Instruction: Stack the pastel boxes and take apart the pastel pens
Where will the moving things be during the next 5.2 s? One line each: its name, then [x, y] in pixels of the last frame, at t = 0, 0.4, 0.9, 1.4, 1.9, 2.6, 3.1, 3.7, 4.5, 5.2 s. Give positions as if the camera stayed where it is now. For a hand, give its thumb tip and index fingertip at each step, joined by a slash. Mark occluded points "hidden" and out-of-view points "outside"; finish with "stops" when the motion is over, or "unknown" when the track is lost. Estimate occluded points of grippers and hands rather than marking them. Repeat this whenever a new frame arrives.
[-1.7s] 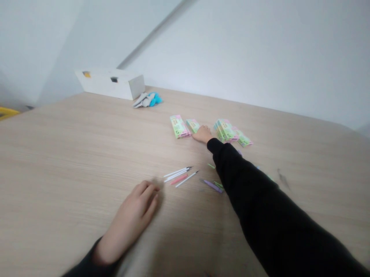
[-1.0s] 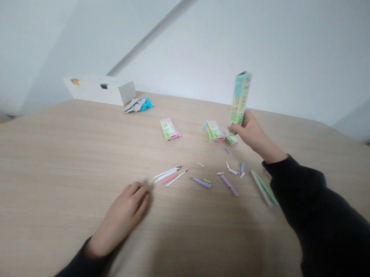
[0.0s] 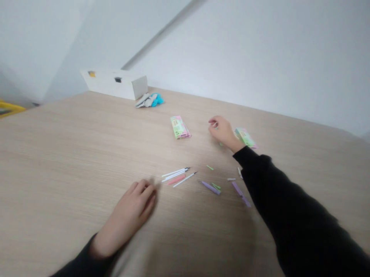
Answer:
pastel pen box: [179, 126] [177, 122] [202, 119] [204, 134] stops
pastel pen box: [186, 134] [186, 134] [186, 134] [186, 134] [179, 109] [215, 208] [224, 265] outside outside outside
left hand: [155, 196]/[158, 194] [154, 195]/[157, 195] [155, 197]/[157, 197] [155, 198]/[158, 197] [154, 196]/[158, 195] [225, 219]/[212, 184] [233, 264]/[221, 236] outside/[232, 253] outside/[227, 264] outside/[230, 257]
right hand: [212, 127]/[210, 121] [177, 132]/[184, 122] [201, 131]/[208, 124] [188, 128]/[193, 124] [181, 128]/[189, 113] [208, 220]/[209, 196] [239, 268]/[233, 245] outside outside outside/[231, 276]

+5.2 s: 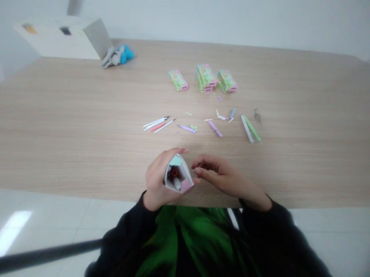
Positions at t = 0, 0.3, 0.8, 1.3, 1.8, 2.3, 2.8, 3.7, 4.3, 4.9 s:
pastel pen box: [178, 174] [178, 174] [183, 172] [186, 180] [181, 186] [179, 186] [179, 178] [174, 161] [182, 159] [183, 162]
white pastel pen: [247, 129] [247, 129] [244, 126] [259, 148] [195, 182] [187, 185] [178, 185] [245, 144] [216, 150] [216, 150]
left hand: [199, 176]/[186, 153] [196, 179]/[189, 150] [199, 178]/[194, 148] [203, 182]/[196, 152] [203, 193]/[194, 157] [201, 191]/[191, 157] [201, 186]/[190, 153] [188, 173]/[171, 150] [195, 170]/[174, 146] [194, 167]/[180, 143]
right hand: [195, 168]/[194, 170] [252, 128]/[250, 128] [244, 132]/[247, 135] [233, 161]/[238, 158] [194, 191]/[193, 186] [196, 190]/[187, 195] [185, 188]/[185, 192] [270, 117]/[259, 131] [200, 161]/[195, 160] [189, 166]/[175, 142]

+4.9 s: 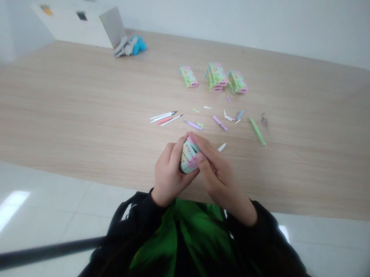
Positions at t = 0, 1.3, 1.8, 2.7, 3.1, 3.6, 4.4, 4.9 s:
pastel pen box: [190, 155] [187, 148] [189, 156] [186, 153] [187, 154] [184, 154] [212, 57] [187, 83]
right hand: [196, 159]/[185, 135] [187, 159]/[180, 146] [195, 152]/[184, 138] [189, 157]/[185, 155] [195, 165]/[177, 154] [192, 164]/[179, 158] [212, 44]/[205, 42] [176, 73]/[179, 69]

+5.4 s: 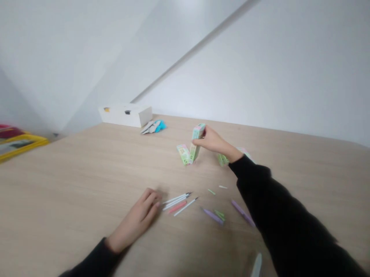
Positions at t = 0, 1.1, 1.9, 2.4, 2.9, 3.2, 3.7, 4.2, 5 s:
pastel pen box: [197, 142] [184, 153] stops
pastel pen box: [226, 153] [226, 153] [223, 143] [220, 207] outside outside outside outside outside
left hand: [160, 203]/[163, 205] [166, 222]/[169, 219] [166, 220]/[172, 218] [189, 240]/[186, 208] outside/[205, 269] outside outside outside outside
right hand: [193, 143]/[196, 137] [176, 146]/[184, 143] [220, 150]/[226, 144] [211, 222]/[218, 200] outside/[206, 267] outside outside outside outside

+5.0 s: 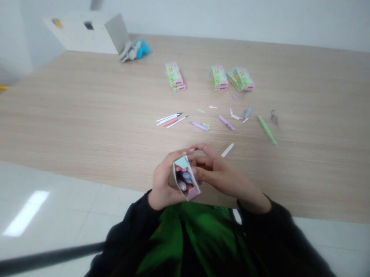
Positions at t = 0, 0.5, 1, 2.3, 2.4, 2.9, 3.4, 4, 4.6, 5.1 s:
pastel pen box: [186, 178] [188, 175] [190, 178] [189, 168] [185, 164] [195, 158] [196, 161] [188, 155] [196, 160] [200, 173]
white pastel pen: [227, 152] [221, 158] [271, 146] hidden hidden hidden hidden hidden hidden hidden
left hand: [203, 192]/[189, 155] [201, 184]/[194, 153] [204, 190]/[199, 157] [203, 174]/[191, 150] [203, 171]/[184, 146] [205, 166]/[191, 137] [205, 168]/[193, 143] [199, 160]/[176, 134] [202, 166]/[186, 140] [198, 182]/[211, 150]
right hand: [187, 173]/[185, 156] [221, 147]/[230, 161] [255, 147]/[247, 155] [207, 164]/[202, 158] [210, 160]/[203, 148] [197, 166]/[186, 140] [201, 160]/[191, 142] [189, 165]/[181, 142] [194, 162]/[190, 148] [204, 173]/[193, 160]

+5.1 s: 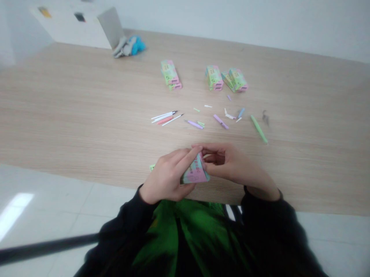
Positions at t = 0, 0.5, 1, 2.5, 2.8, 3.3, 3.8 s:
pastel pen box: [194, 169] [196, 163] [209, 162] [190, 162] stops
green pastel pen: [259, 129] [259, 129] [259, 129] [210, 136] [195, 153] [190, 157] [188, 158]
left hand: [192, 179]/[205, 147] [191, 173]/[201, 145] [205, 172]/[214, 143] [199, 171]/[197, 143] [198, 170]/[192, 139] [199, 170]/[188, 138] [203, 173]/[189, 141]
right hand: [198, 169]/[187, 157] [209, 161]/[198, 150] [206, 157]/[198, 154] [195, 156]/[188, 137] [202, 155]/[204, 153] [199, 155]/[198, 163] [198, 157]/[197, 160]

